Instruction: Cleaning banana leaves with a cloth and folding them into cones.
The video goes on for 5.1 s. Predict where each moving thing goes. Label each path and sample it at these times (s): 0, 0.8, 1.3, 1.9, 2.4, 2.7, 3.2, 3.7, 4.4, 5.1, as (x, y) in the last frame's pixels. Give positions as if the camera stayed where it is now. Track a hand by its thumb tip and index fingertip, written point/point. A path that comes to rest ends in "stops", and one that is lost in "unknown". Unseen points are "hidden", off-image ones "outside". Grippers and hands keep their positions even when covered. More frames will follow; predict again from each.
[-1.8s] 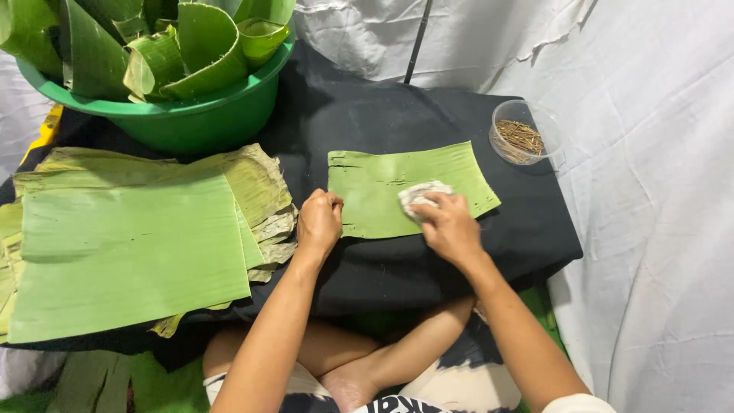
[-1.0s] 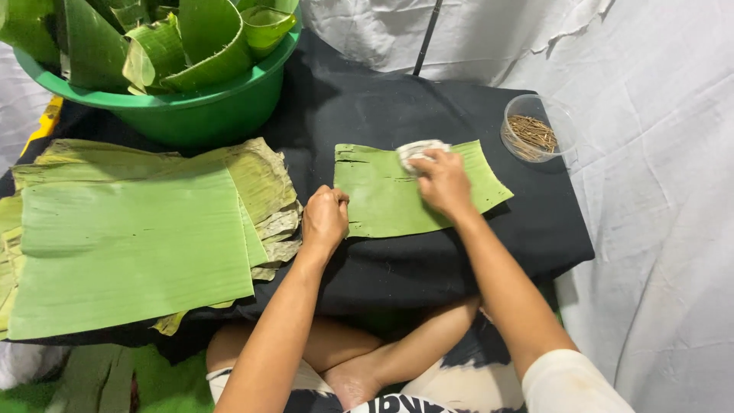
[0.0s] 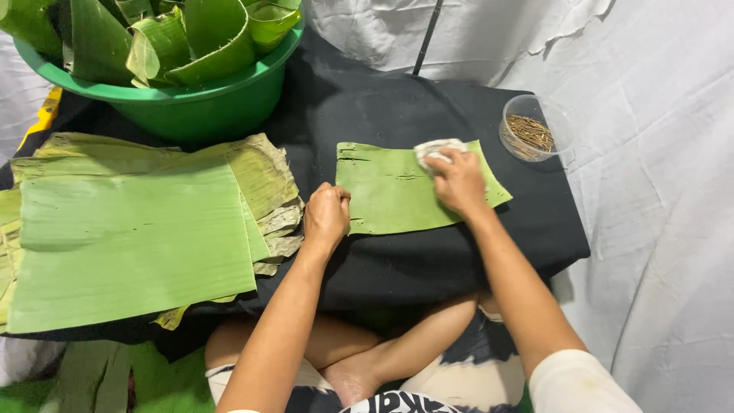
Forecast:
white checkered cloth: (442, 159) (465, 185) (399, 197) (456, 167) (457, 167) (455, 168) (452, 170) (398, 185) (405, 197) (433, 189)
left hand: (343, 202)/(349, 200) (344, 200)/(350, 199) (343, 200)/(348, 199) (341, 201)/(348, 201) (341, 204)/(347, 202) (341, 203)/(347, 202) (341, 204)/(347, 202) (341, 204)/(346, 203) (339, 206)/(347, 205) (456, 205)/(435, 184)
right hand: (440, 175)/(425, 164) (457, 205)/(439, 186) (395, 221)/(373, 203) (440, 191)/(425, 172) (449, 183)/(434, 167) (441, 181)/(429, 165) (439, 184)/(427, 166) (398, 190)/(390, 175) (500, 209)/(498, 193) (498, 210)/(497, 192)

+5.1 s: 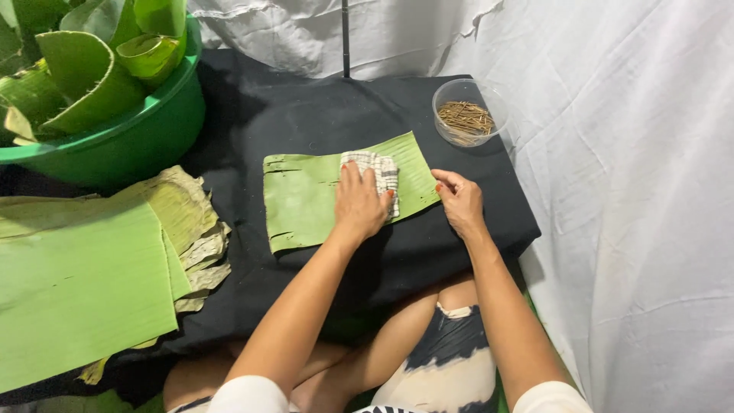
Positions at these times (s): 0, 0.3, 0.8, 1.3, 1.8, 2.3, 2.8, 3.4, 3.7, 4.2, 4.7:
white checkered cloth: (370, 181) (398, 173) (345, 174) (337, 181) (393, 170) (314, 179) (381, 167) (364, 187) (326, 208) (375, 180) (313, 184)
left hand: (392, 193)/(369, 176) (414, 187)/(405, 162) (363, 187)/(358, 166) (348, 193)/(347, 174) (407, 186)/(402, 165) (329, 184)/(325, 168) (392, 179)/(388, 160) (377, 201)/(370, 181) (341, 219)/(334, 198) (393, 191)/(383, 170) (336, 190)/(325, 172)

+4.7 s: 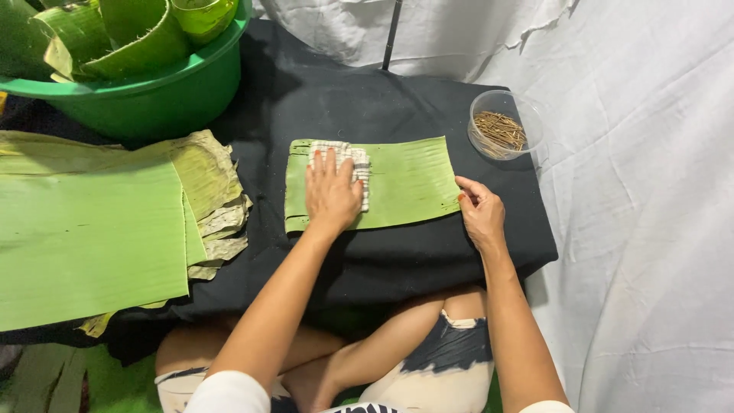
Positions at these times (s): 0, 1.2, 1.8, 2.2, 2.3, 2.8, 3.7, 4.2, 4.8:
small rectangular banana leaf: (370, 185) (372, 184) (376, 185) (372, 189) (371, 189) (369, 189) (368, 186) (363, 186) (373, 161)
white checkered cloth: (339, 173) (417, 179) (324, 198) (377, 190) (394, 188) (399, 191) (399, 181) (494, 184) (488, 204)
left hand: (362, 183)/(354, 163) (429, 194)/(425, 174) (339, 212)/(334, 189) (391, 204)/(387, 184) (410, 203)/(404, 183) (341, 194)/(335, 167) (295, 203)/(298, 184) (287, 202)/(285, 177) (290, 171)/(290, 150)
right hand: (461, 199)/(456, 179) (462, 200)/(458, 180) (464, 200)/(459, 180) (462, 200)/(457, 181) (461, 200)/(457, 180) (459, 201)/(454, 182) (370, 206)/(374, 181) (466, 199)/(468, 184) (454, 159)/(455, 145)

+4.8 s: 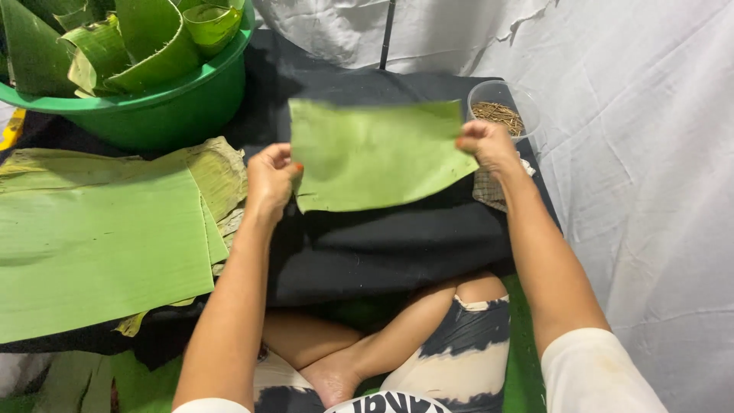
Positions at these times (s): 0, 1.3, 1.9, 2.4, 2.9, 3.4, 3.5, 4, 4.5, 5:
small rectangular banana leaf: (381, 154) (376, 174) stops
white checkered cloth: (495, 187) (438, 158) (416, 157) (360, 158) (388, 153) (336, 159) (338, 162) (365, 176) (438, 168) (370, 154)
left hand: (303, 168)/(301, 149) (301, 179)/(310, 172) (299, 181)/(309, 174) stops
right hand: (458, 146)/(459, 133) (436, 165)/(422, 148) (401, 161)/(392, 150) (346, 166)/(335, 155) (371, 157)/(361, 146) (323, 172)/(311, 163) (324, 177)/(312, 168) (355, 192)/(340, 181) (419, 174)/(410, 159) (359, 164)/(346, 153)

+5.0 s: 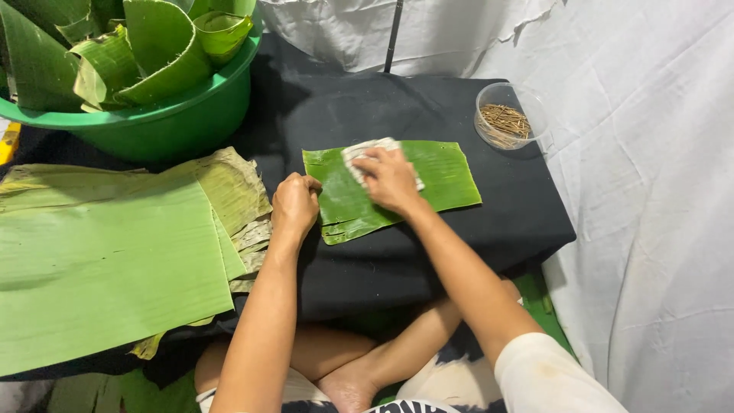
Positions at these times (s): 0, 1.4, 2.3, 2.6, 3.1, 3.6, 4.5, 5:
white checkered cloth: (380, 165) (377, 177) (382, 192) (382, 192) (402, 191) (440, 180) (441, 195) (368, 203)
left hand: (311, 194)/(320, 190) (311, 195)/(319, 192) (313, 202)/(322, 198) (315, 208)/(320, 195) (401, 207)/(399, 181) (454, 206)/(457, 178) (452, 222)/(456, 199) (386, 229)/(390, 204)
right hand: (368, 175)/(355, 164) (362, 186)/(350, 173) (470, 184)/(467, 161) stops

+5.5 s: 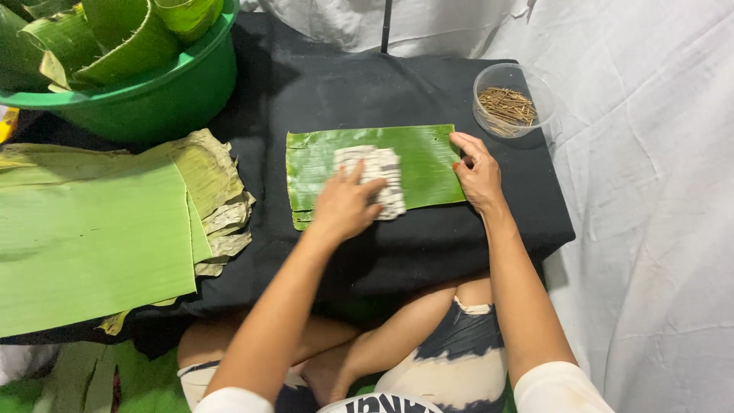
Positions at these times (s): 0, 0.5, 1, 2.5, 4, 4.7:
white checkered cloth: (369, 181) (410, 169) (372, 155) (307, 174) (384, 159) (334, 160)
left hand: (380, 209)/(385, 183) (420, 196)/(425, 171) (385, 178)/(388, 155) (319, 198)/(324, 175) (393, 181)/(401, 158) (343, 185)/(350, 160)

